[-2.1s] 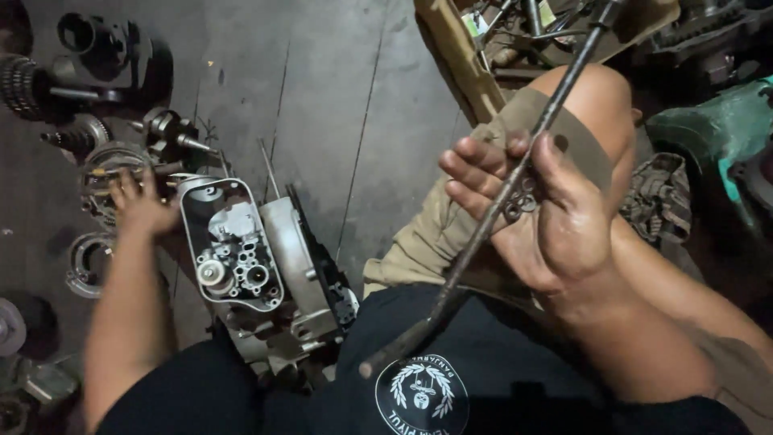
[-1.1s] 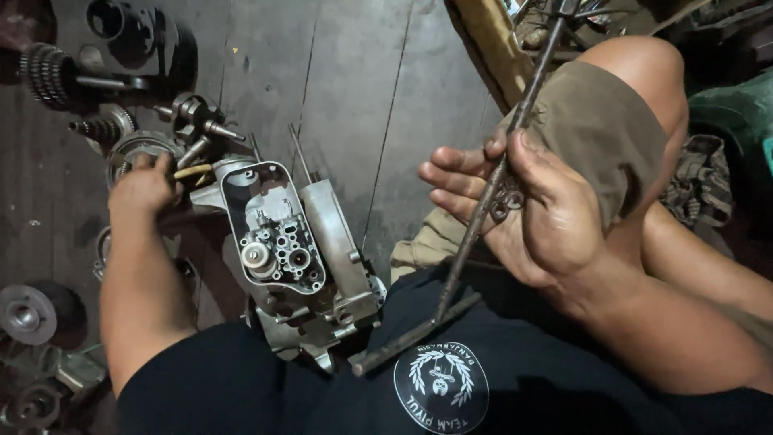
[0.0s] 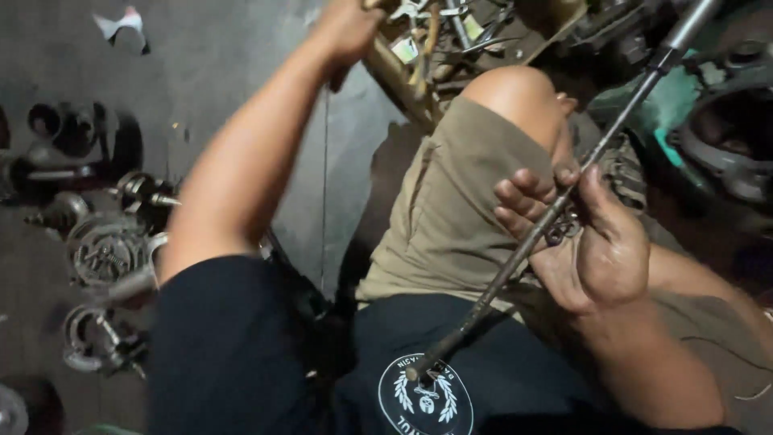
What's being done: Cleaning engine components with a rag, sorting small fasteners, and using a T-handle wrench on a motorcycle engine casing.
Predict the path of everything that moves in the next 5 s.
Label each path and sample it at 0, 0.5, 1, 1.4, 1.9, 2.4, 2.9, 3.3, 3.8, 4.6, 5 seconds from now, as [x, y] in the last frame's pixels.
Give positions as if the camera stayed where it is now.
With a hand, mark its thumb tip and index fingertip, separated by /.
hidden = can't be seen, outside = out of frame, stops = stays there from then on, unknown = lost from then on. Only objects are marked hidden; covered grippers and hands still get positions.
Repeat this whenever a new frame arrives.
T-handle socket wrench: [568, 193] [579, 164] [475, 145] [461, 150] [455, 154] [462, 155] [487, 157] [522, 161] [557, 168] [464, 159] [417, 166]
handful of nuts and washers: [560, 227] [565, 213] [477, 194] [463, 196] [455, 200] [464, 202] [488, 202] [519, 203] [546, 213] [467, 197] [426, 207]
yellow-handled pliers: [420, 58] [463, 39] [443, 20] stops
flat-handled steel hammer: hidden hidden hidden hidden hidden hidden hidden [121, 161] [442, 58] [510, 36] [510, 36]
dark green-handled screwdriver: hidden hidden hidden hidden hidden [228, 165] [228, 165] [228, 165] [228, 165] [228, 165] [204, 136]
small silver spanner: hidden hidden hidden hidden hidden hidden hidden hidden [234, 163] [234, 163] [225, 148]
left hand: [375, 22]/[372, 24] [428, 37]/[423, 31] [60, 165]/[47, 142] [185, 229]/[179, 198] [183, 214]/[178, 216] [193, 214]/[179, 214] [174, 223]/[162, 224] [156, 167]/[139, 147] [445, 34]/[448, 34] [187, 165]/[177, 158] [227, 156]/[206, 155]
right hand: [596, 169]/[567, 183] [597, 155]/[568, 168] [497, 124]/[468, 150] [479, 131]/[452, 153] [469, 136]/[445, 159] [477, 143]/[453, 163] [497, 151]/[477, 170] [535, 150]/[514, 164] [571, 159]/[547, 171] [478, 136]/[458, 156] [431, 151]/[411, 165]

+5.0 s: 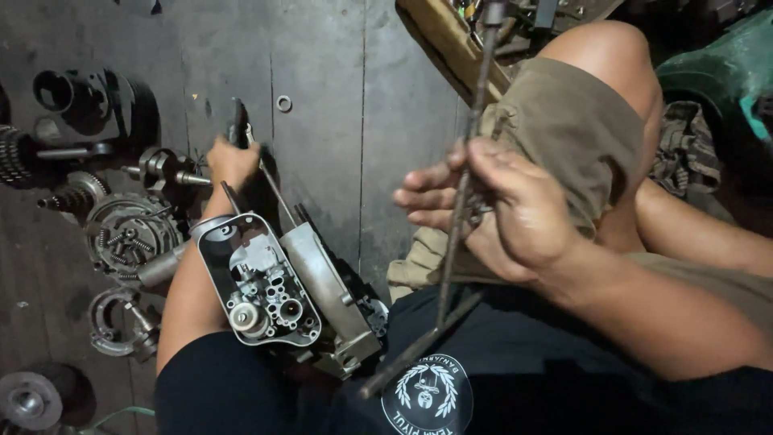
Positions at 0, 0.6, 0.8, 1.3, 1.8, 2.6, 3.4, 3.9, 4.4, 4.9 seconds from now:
T-handle socket wrench: [466, 163] [538, 146] [568, 149] [641, 201] [678, 206] [645, 204] [619, 220] [649, 212] [669, 170] [669, 170]
handful of nuts and washers: [475, 208] [539, 188] [574, 181] [672, 211] [764, 215] outside outside outside hidden hidden
dark green-handled screwdriver: [237, 130] [224, 96] [231, 40] [340, 81] outside outside stops
small silver spanner: [251, 140] [239, 83] [235, 63] [329, 108] [402, 71] [524, 8] stops
left hand: [251, 147]/[229, 146] [233, 116]/[219, 109] [237, 84]/[217, 70] [322, 117]/[310, 112] outside [740, 234]/[729, 239] [717, 251]/[697, 245] [733, 256]/[726, 239] [731, 185]/[752, 195] [705, 176]/[695, 209]
right hand: [481, 146]/[460, 163] [549, 125]/[528, 144] [593, 114]/[566, 134] [708, 170]/[685, 173] outside outside outside outside outside outside

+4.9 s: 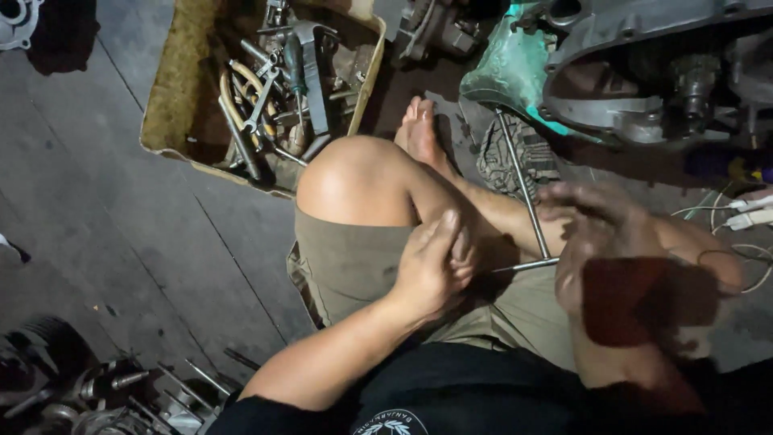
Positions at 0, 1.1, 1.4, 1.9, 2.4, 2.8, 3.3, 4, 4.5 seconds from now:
large open-end wrench: hidden hidden hidden hidden hidden outside [504, 217] [543, 140] [647, 180]
left hand: [445, 214]/[450, 253] [225, 141]/[230, 136] [261, 67]/[252, 50] [259, 46]/[264, 21] [254, 50]/[254, 55] outside [503, 119]/[519, 153] [574, 129]/[566, 118] [512, 74]/[512, 71]
right hand: [592, 205]/[574, 175] [437, 61]/[439, 56] [441, 59]/[450, 49] [418, 63]/[433, 63] [422, 68]/[427, 70] [442, 64]/[444, 59] [609, 161]/[627, 141] [506, 208]/[529, 175] [641, 186]/[651, 174]

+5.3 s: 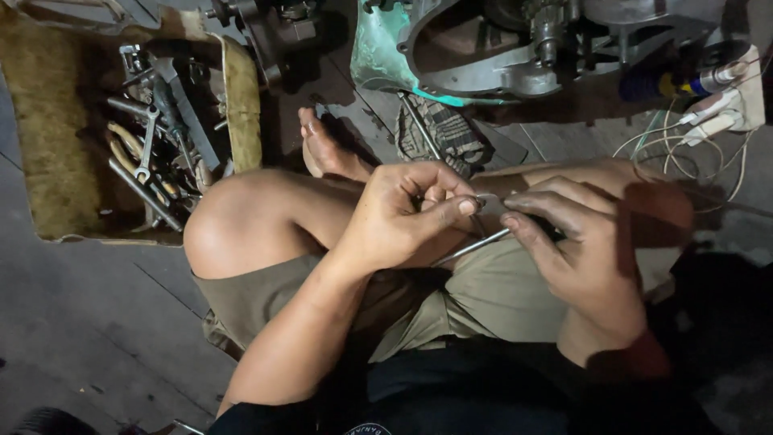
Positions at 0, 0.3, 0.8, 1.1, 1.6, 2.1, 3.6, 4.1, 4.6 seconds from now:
handful of nuts and washers: hidden hidden hidden hidden hidden hidden [448, 211] [442, 227] [439, 215]
large open-end wrench: [519, 211] [521, 207] [517, 204] [516, 205] [520, 217] [509, 206] [510, 237] [466, 237] [526, 212]
left hand: [464, 206]/[466, 206] [471, 204]/[470, 206] [465, 206]/[473, 193] [467, 201]/[473, 196] [468, 214]/[470, 212] [453, 188]/[460, 179] [381, 165]/[487, 149] [400, 171]/[491, 162] [410, 163]/[471, 169]
right hand: [505, 224]/[509, 204] [504, 219]/[512, 201] [505, 213]/[512, 197] [504, 214]/[512, 196] [514, 223]/[516, 206] [478, 210]/[481, 195] [473, 219]/[474, 209] [446, 226]/[443, 214] [474, 204]/[475, 206]

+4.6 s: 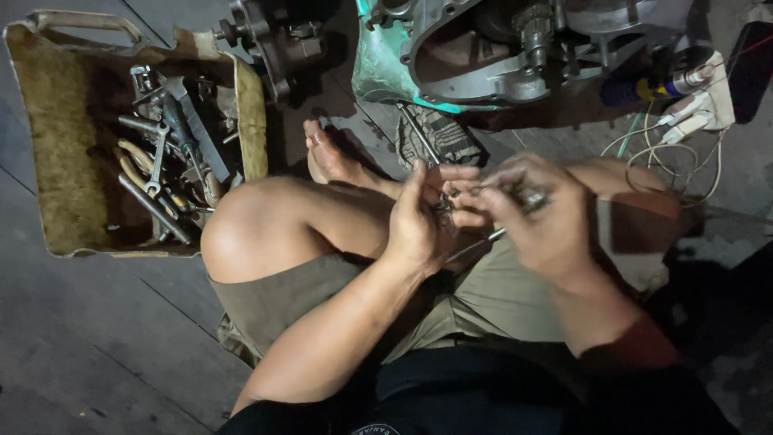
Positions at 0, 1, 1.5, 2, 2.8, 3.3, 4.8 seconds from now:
handful of nuts and washers: [443, 210] hidden hidden [431, 189] [434, 195] [439, 196] hidden
large open-end wrench: [527, 198] [716, 15] [705, 8] [560, 174] [700, 40] [703, 12] [672, 40]
left hand: [416, 161]/[472, 167] [456, 163]/[454, 183] [452, 164]/[456, 178] [362, 149]/[453, 114] [392, 160]/[454, 116] [404, 167]/[463, 121] [432, 168]/[456, 145]
right hand: [478, 193]/[479, 195] outside outside [516, 123]/[531, 117] outside outside [628, 33]/[668, 22]

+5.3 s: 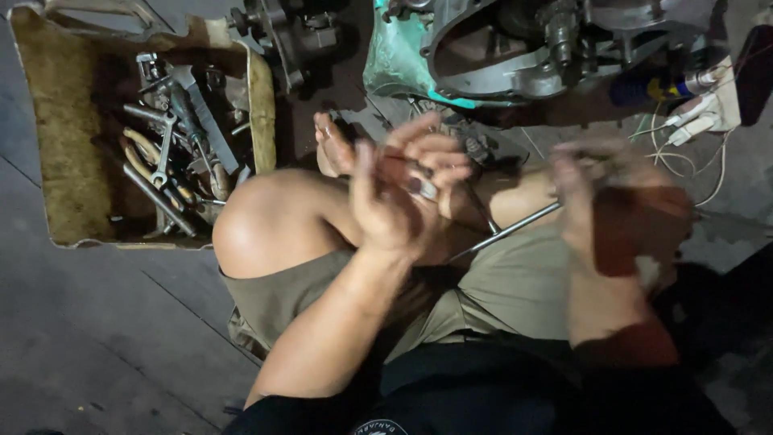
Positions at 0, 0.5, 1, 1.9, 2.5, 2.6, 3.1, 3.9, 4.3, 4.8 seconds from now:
large open-end wrench: [586, 163] [505, 162] [476, 130] [499, 135] [518, 139] [524, 149] [515, 200] [522, 193] [516, 207] [559, 205]
dirty striped rag: [459, 135] [459, 135] [459, 135] [430, 131] [428, 159] [435, 173] hidden hidden hidden [530, 173]
left hand: [355, 141]/[433, 116] [303, 145]/[377, 126] [314, 142]/[386, 116] [331, 159]/[430, 93] [477, 162]/[472, 143] [484, 172]/[481, 138] [491, 185]/[496, 167] [482, 185]/[473, 181] [490, 205]/[477, 205] [477, 186]/[472, 180]
right hand: [545, 164]/[558, 159] [514, 164]/[510, 154] [469, 141]/[467, 138] [469, 155]/[452, 151] [492, 160]/[492, 153] [495, 168]/[495, 162] [507, 168]/[498, 172] [494, 177]/[505, 179] [506, 174]/[505, 169] [513, 188]/[515, 190]

